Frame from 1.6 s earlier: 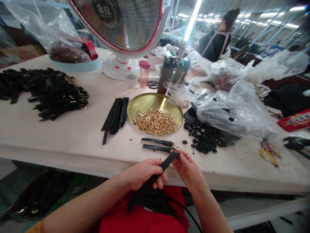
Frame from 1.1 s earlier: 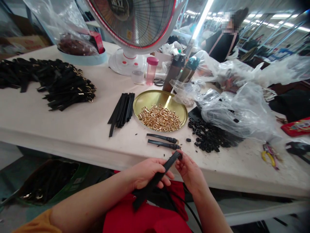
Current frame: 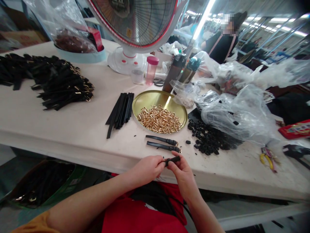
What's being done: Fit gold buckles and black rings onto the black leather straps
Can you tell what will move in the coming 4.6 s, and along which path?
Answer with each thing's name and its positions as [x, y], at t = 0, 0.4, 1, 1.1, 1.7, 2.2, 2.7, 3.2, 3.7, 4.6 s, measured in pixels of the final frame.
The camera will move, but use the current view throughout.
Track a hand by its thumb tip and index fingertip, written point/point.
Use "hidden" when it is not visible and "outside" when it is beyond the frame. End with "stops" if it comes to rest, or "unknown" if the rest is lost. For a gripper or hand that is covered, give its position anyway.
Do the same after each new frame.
black leather strap: [167, 162] [161, 145] [155, 140] [154, 141] [154, 143] [157, 150] [161, 158] [167, 158] [167, 156] [167, 154]
gold buckle: hidden hidden hidden [163, 128] [165, 141] [166, 151] [165, 154] [163, 158] [160, 157] hidden
left hand: [165, 165]/[164, 170] [162, 145]/[164, 147] [154, 142]/[155, 144] [153, 141]/[154, 145] [163, 144]/[160, 145] [165, 154]/[162, 156] [167, 162]/[168, 163] [167, 162]/[164, 166] [169, 159]/[166, 155] [168, 158]/[166, 159]
right hand: [171, 162]/[174, 152] [172, 142]/[174, 134] [164, 123]/[165, 126] [164, 123]/[165, 126] [166, 142]/[167, 147] [166, 152]/[168, 147] [169, 156]/[168, 154] [172, 159]/[171, 163] [185, 158]/[178, 158] [199, 140]/[200, 142]

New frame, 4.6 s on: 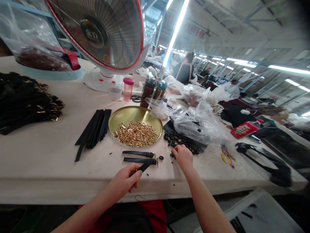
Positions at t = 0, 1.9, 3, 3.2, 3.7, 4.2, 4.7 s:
black leather strap: [142, 168] [159, 170] [157, 176] [149, 181] [144, 185] [141, 178] [145, 163]
gold buckle: hidden [156, 171] hidden hidden hidden [139, 175] hidden
small black ring: [172, 155] hidden hidden [160, 176] [149, 184] [147, 178] [149, 164]
right hand: [174, 149]/[175, 151] [163, 170]/[160, 168] [163, 172]/[160, 179] [156, 179]/[160, 176] [151, 183]/[151, 181] [151, 177]/[149, 174] [152, 161]/[150, 160]

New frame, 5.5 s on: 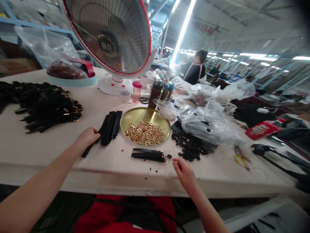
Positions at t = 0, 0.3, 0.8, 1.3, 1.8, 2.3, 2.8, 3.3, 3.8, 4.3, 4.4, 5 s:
black leather strap: [94, 141] [117, 148] [149, 183] [151, 170] [147, 162] [146, 196] [147, 193] [146, 192] [148, 185] [147, 191] [147, 193] [159, 178]
small black ring: [170, 156] [170, 156] [170, 156] [170, 156] [170, 156] [170, 156] [170, 156] [170, 156] [170, 155] [171, 164] [170, 166] [161, 177]
small black ring: [180, 154] [180, 154] [180, 158] [170, 175] [169, 176] [168, 170] [173, 170] [181, 164] [176, 160] [171, 156] stops
left hand: [98, 133]/[98, 134] [123, 142]/[124, 137] [157, 177]/[162, 171] [155, 162]/[156, 155] [148, 165]/[149, 157] [162, 181]/[166, 180] [160, 175]/[164, 175] [158, 174]/[163, 173] [157, 173]/[161, 171] [160, 177]/[165, 176] [160, 178]/[166, 177] [159, 180]/[156, 190]
right hand: [175, 163]/[173, 162] [184, 155]/[183, 154] [178, 159]/[181, 162] [170, 173]/[168, 173] [169, 174]/[168, 176] [170, 170]/[168, 170] [176, 169]/[177, 171] [182, 164]/[182, 161] [171, 154]/[169, 155] [172, 162]/[172, 165] [172, 164]/[172, 166] [159, 178]/[160, 176]

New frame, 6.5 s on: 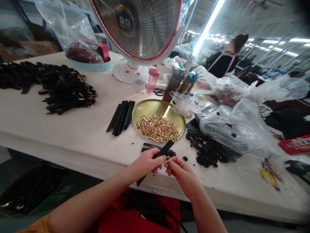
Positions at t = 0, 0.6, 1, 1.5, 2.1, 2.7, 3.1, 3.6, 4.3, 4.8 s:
black leather strap: [157, 155] [158, 163] [162, 171] [167, 170] [169, 178] [169, 171] [168, 167] [164, 165] [165, 172] [168, 175]
gold buckle: [167, 162] [166, 169] [170, 166] [163, 171] [162, 178] [164, 169] hidden hidden hidden hidden
small black ring: [185, 159] [185, 159] [185, 159] [185, 159] [185, 159] [185, 157] [183, 155] [175, 164] [173, 170] [173, 173]
left hand: [166, 157]/[163, 161] [164, 167]/[161, 170] [161, 174]/[158, 181] [167, 175]/[163, 181] [166, 182]/[161, 189] [171, 175]/[171, 169] [168, 171]/[167, 171] [167, 168]/[165, 172] [167, 174]/[165, 178] [168, 177]/[165, 184]
right hand: [169, 162]/[168, 165] [170, 169]/[167, 170] [174, 166]/[174, 164] [171, 171]/[168, 174] [169, 181]/[167, 181] [186, 165]/[184, 164] [186, 159]/[184, 158] [179, 166]/[178, 166] [176, 167]/[175, 169] [177, 170]/[175, 169]

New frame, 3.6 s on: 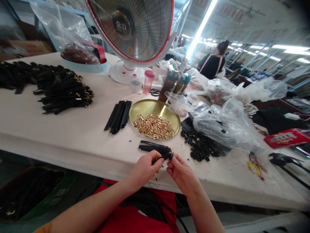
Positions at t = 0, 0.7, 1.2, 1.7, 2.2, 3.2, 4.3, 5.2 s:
black leather strap: [160, 158] [161, 165] [164, 167] [166, 169] [165, 169] [165, 174] [161, 176] [161, 175]
gold buckle: hidden hidden hidden hidden hidden [161, 169] [169, 170] [173, 173]
small black ring: [170, 157] [168, 163] [169, 166] [167, 168] [168, 169] hidden hidden hidden
left hand: [163, 160]/[162, 164] [163, 167]/[161, 171] [164, 169]/[162, 176] [167, 172]/[166, 179] [166, 171]/[164, 177] [160, 175]/[166, 162] [165, 184]/[166, 167] [160, 178]/[159, 178]
right hand: [174, 158]/[173, 159] [172, 160]/[170, 162] [172, 163]/[170, 162] [171, 168]/[167, 168] [171, 168]/[169, 168] [175, 169]/[168, 173] [166, 171]/[169, 171] [165, 173]/[168, 171]

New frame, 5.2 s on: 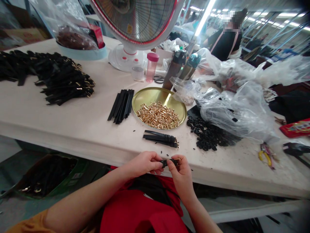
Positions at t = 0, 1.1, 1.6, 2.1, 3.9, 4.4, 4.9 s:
bunch of black straps with buckles: [160, 137] [160, 137] [160, 137] [160, 137] [160, 138] [71, 100] [67, 104]
left hand: [164, 166]/[163, 166] [165, 167]/[165, 165] [168, 171]/[165, 176] [165, 168]/[163, 175] [160, 137]/[158, 137] [81, 105]/[76, 93] [114, 105]/[110, 106]
right hand: [169, 161]/[172, 159] [169, 163]/[172, 162] [170, 164]/[172, 162] [171, 164]/[170, 165] unknown

